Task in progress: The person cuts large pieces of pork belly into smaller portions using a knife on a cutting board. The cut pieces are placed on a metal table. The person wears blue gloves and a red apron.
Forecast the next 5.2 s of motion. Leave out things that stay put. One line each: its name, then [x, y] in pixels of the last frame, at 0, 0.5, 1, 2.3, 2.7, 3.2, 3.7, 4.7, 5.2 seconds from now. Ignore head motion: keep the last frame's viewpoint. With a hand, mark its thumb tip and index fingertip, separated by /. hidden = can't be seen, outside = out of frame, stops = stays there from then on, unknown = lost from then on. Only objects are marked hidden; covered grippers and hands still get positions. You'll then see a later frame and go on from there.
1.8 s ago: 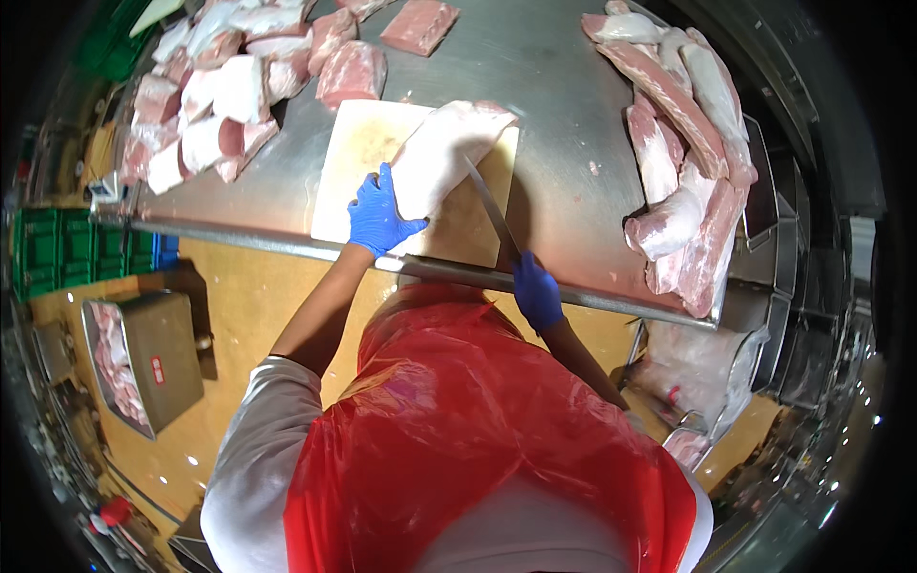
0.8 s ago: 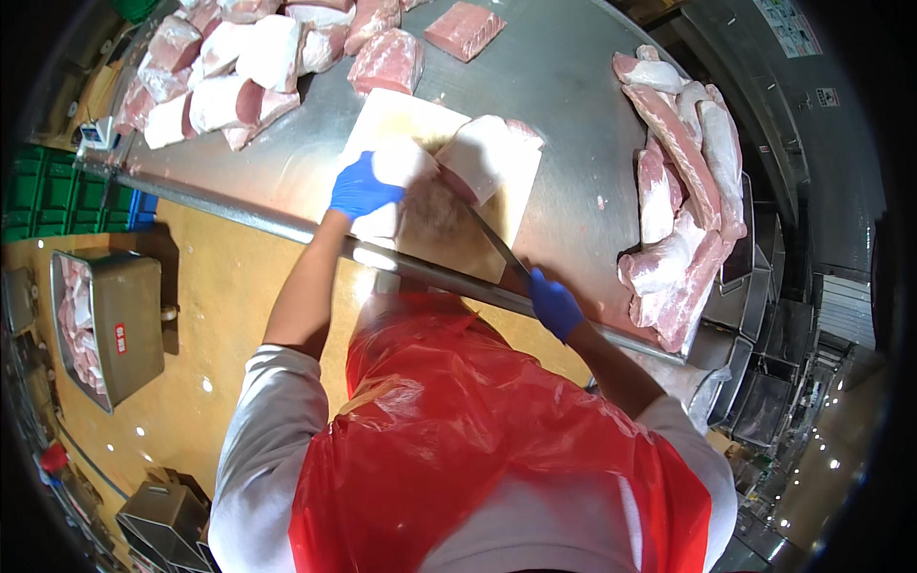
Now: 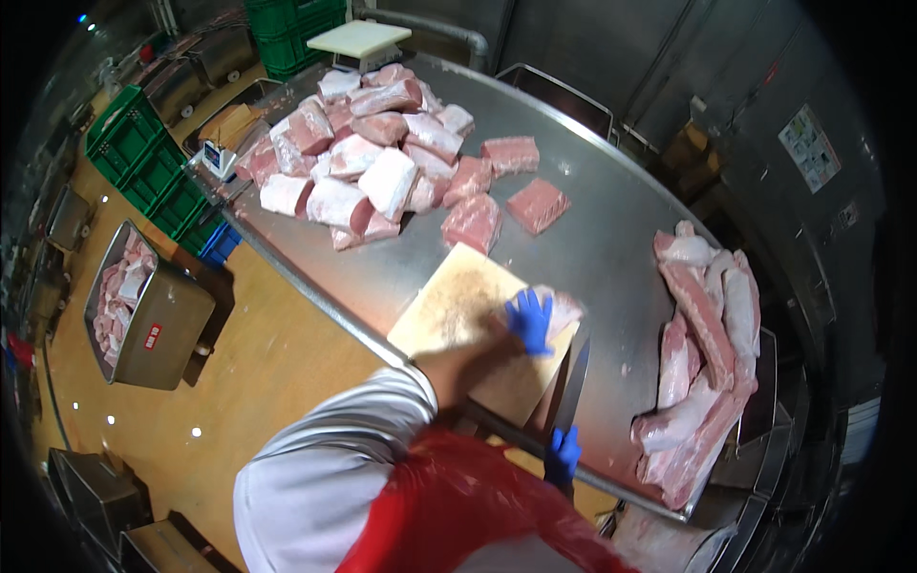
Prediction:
large kitchen knife: [570, 394] [577, 430] [574, 418] [647, 503] [629, 473] [541, 385] [499, 318] [529, 402] [516, 339]
pork piece with tapered end: [545, 311] [496, 285] hidden hidden hidden hidden hidden hidden hidden
pork piece with wide white end: [676, 418] [676, 418] [676, 418] [663, 393] [601, 354] [512, 336] [513, 332] [563, 343] [563, 343]
ragged pork chunk: hidden hidden hidden hidden hidden hidden hidden [463, 285] [455, 219]
left hand: [549, 344]/[551, 292] [511, 267]/[517, 270] [443, 126]/[439, 125] [649, 399]/[646, 375] [585, 332]/[594, 306] [423, 314]/[422, 260] [471, 353]/[477, 299] [480, 293]/[494, 281] [481, 227]/[494, 206]
right hand: [554, 432]/[564, 429] [555, 465]/[554, 468] [558, 456]/[564, 453] [624, 515]/[620, 518] [606, 493]/[604, 496] [526, 428]/[532, 426] [493, 374]/[504, 357] [529, 459]/[535, 453] [512, 381]/[517, 374]

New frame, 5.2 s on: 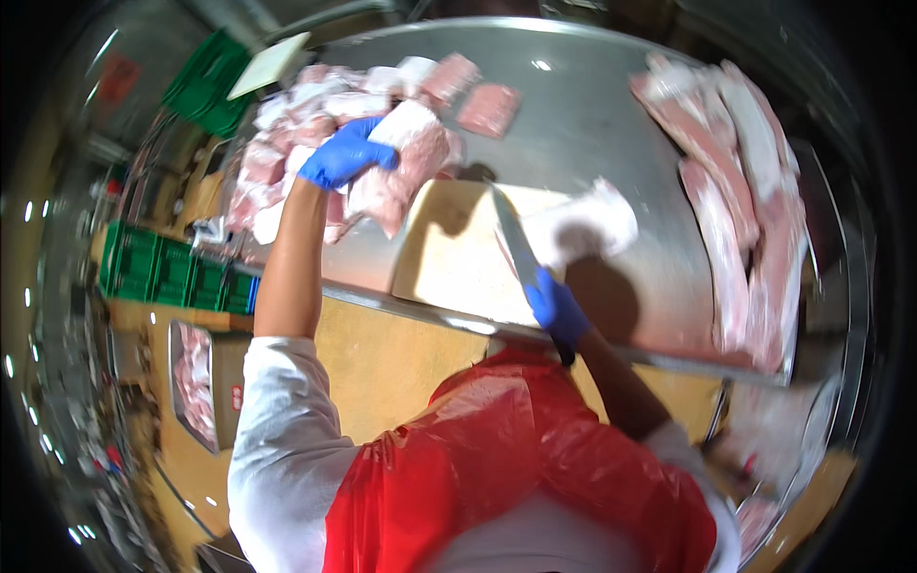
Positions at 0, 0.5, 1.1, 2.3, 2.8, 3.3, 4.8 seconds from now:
large kitchen knife: [516, 244] [609, 279] [615, 301] [529, 316] [480, 231] [507, 258] [608, 286]
pork piece with wide white end: [573, 229] [573, 229] [519, 242] [538, 252] [538, 252] [538, 252] [438, 223]
ragged pork chunk: [401, 162] [300, 93] hidden hidden hidden hidden hidden
rectangular pork chunk: hidden hidden hidden [449, 260] [428, 270] [385, 190] hidden
left hand: [397, 157]/[410, 132] [542, 215]/[531, 180] [497, 251]/[491, 210] [454, 250]/[458, 246] [419, 263]/[435, 256] [345, 191]/[375, 162] [466, 249]/[457, 215]
right hand: [530, 287]/[533, 278] [606, 318]/[607, 320] [614, 346]/[622, 342] [561, 377]/[566, 371] [491, 270]/[499, 262] [525, 299]/[526, 294] [604, 318]/[608, 309]

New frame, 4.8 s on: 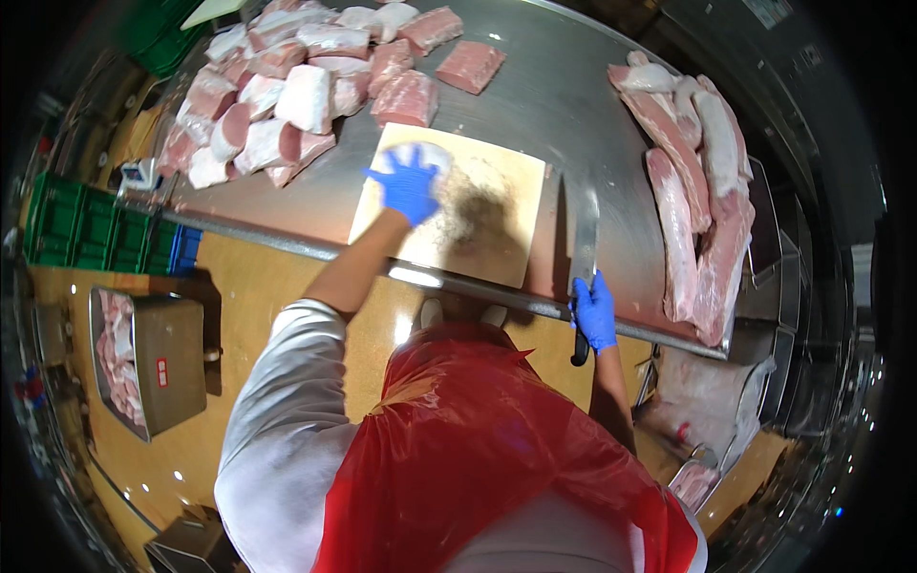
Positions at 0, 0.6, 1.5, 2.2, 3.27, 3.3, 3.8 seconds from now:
large kitchen knife: [583, 254] [624, 325] [705, 339] [716, 348] [618, 287] [611, 282] [606, 230]
pork piece with wide white end: [413, 170] [340, 167] stops
long fat-covered pork piece: [673, 232] [673, 232] [672, 239] [665, 242] [500, 208] [500, 208] [514, 196]
left hand: [437, 202]/[430, 165] [418, 160]/[385, 156] [668, 260]/[661, 264] [670, 258]/[666, 267] [345, 275]/[337, 277] [323, 294]/[313, 296] [497, 241]/[482, 184]
right hand: [578, 283]/[580, 276] [607, 354]/[605, 356] [691, 358]/[686, 359] [700, 366]/[693, 367] [608, 319]/[605, 322] [602, 319]/[600, 322] [606, 276]/[607, 277]

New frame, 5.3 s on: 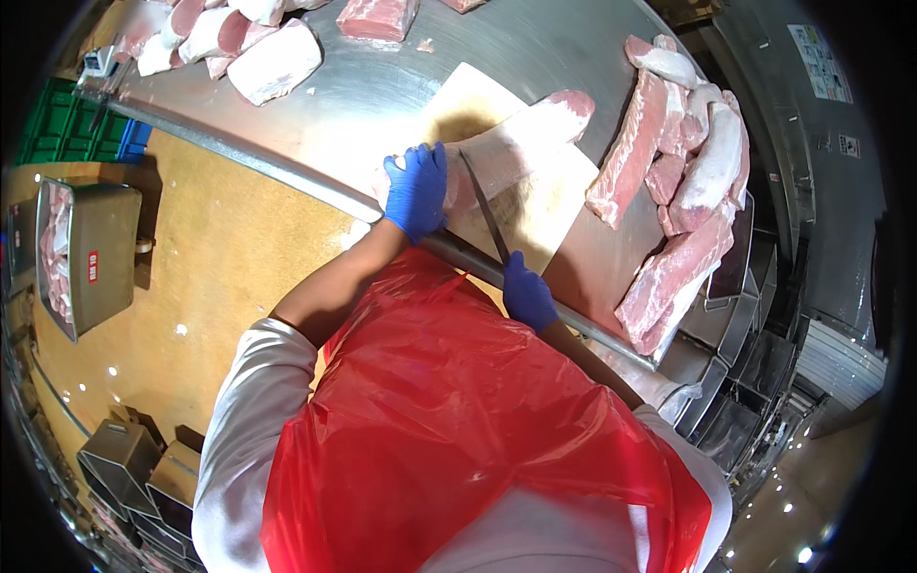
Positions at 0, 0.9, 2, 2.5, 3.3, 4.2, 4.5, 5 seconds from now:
large kitchen knife: [486, 215] [531, 228] [520, 152] [516, 213] [564, 243] [575, 303] [560, 351] [582, 357]
long fat-covered pork piece: [490, 158] [521, 134] [515, 135] [531, 129] [551, 133] outside stops
pink and white pork chunk: hidden hidden hidden [419, 142] outside stops
left hand: [439, 212]/[435, 146] outside [474, 184]/[467, 137] [438, 151]/[426, 125] [539, 167]/[536, 104] [596, 151]/[593, 151] [620, 188]/[613, 186] [649, 222]/[644, 225]
right hand: [509, 267]/[512, 256] [525, 289]/[531, 290] [537, 203]/[541, 193] [544, 275]/[544, 268] [546, 285]/[550, 287] [544, 334]/[547, 338] [532, 368]/[528, 372] [556, 372]/[550, 377]

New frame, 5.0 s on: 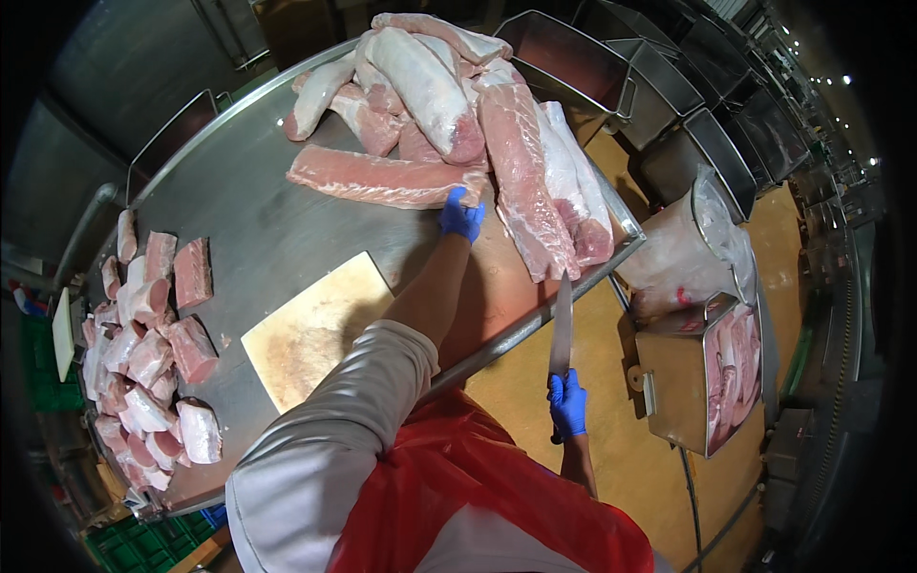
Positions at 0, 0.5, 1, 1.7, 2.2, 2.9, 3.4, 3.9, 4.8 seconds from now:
large kitchen knife: [560, 337] [561, 352] [501, 310] [529, 347] [517, 337] [401, 296] [461, 293] [304, 349] [312, 354]
long pink pork piece with one fatty side: [387, 178] [336, 204] [307, 256] [319, 232] [327, 306] [319, 316] [328, 328] [326, 338] [335, 327]
left hand: [459, 187]/[463, 192] [346, 243]/[353, 238] [288, 313]/[253, 281] [280, 287]/[276, 252] [310, 332]/[333, 331] [324, 311]/[270, 297] [356, 316]/[314, 271] [338, 424]/[277, 414] [337, 394]/[284, 378]
right hand: [554, 377]/[557, 382] [558, 392]/[561, 398] [514, 357]/[519, 360] [530, 390]/[536, 396] [518, 381]/[523, 385] [433, 338]/[443, 333] [487, 333]/[488, 329] [358, 367]/[357, 362] [360, 368]/[354, 360]

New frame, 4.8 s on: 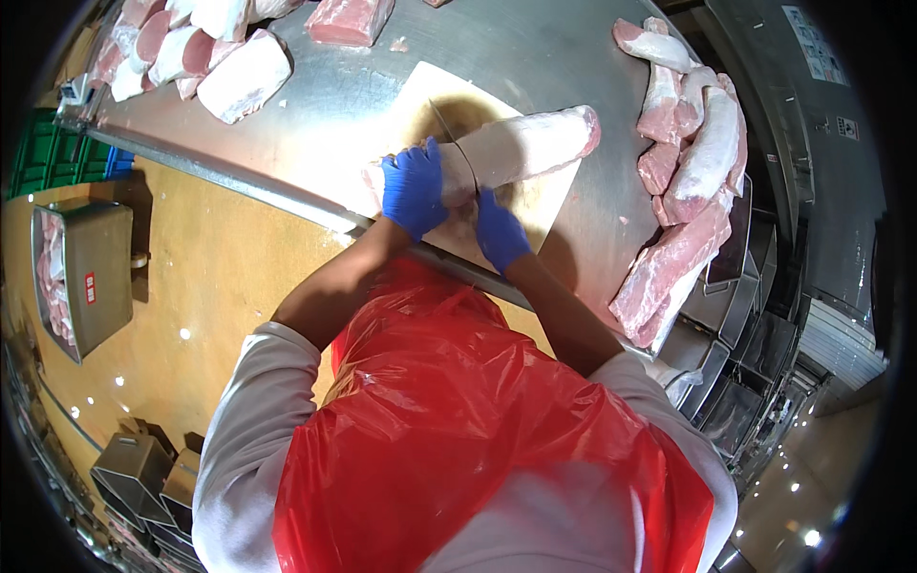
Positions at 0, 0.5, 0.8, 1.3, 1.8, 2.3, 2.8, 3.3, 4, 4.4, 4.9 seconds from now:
large kitchen knife: [461, 153] [541, 237] [562, 222] [544, 171] [542, 192] [556, 255] [575, 258] [575, 281] [578, 312] [595, 379] [575, 398]
long pink pork piece with one fatty side: [484, 158] [516, 141] [516, 141] [530, 138] [558, 134] [558, 134] [563, 139] [525, 127] hidden hidden hidden
thick fat-topped pork chunk: hidden [263, 13] [299, 1] stops
pink and white pork chunk: hidden hidden hidden hidden [489, 146] [354, 52] outside stops
left hand: [443, 204]/[428, 139] outside [519, 155]/[497, 97] [502, 184]/[498, 122] [490, 174]/[497, 124] [333, 29]/[358, 28] [550, 160]/[548, 104] [498, 121]/[511, 121] [483, 78]/[486, 72] [635, 272]/[631, 232] [642, 248]/[638, 241]
right hand: [483, 213]/[483, 201] [535, 297]/[541, 296] [543, 277]/[549, 281] [562, 235]/[564, 226] [554, 232]/[555, 224] [543, 292]/[547, 294] [553, 296]/[557, 298] [549, 312]/[550, 313] [551, 335]/[551, 338] [570, 382]/[566, 383] [554, 400]/[548, 402]

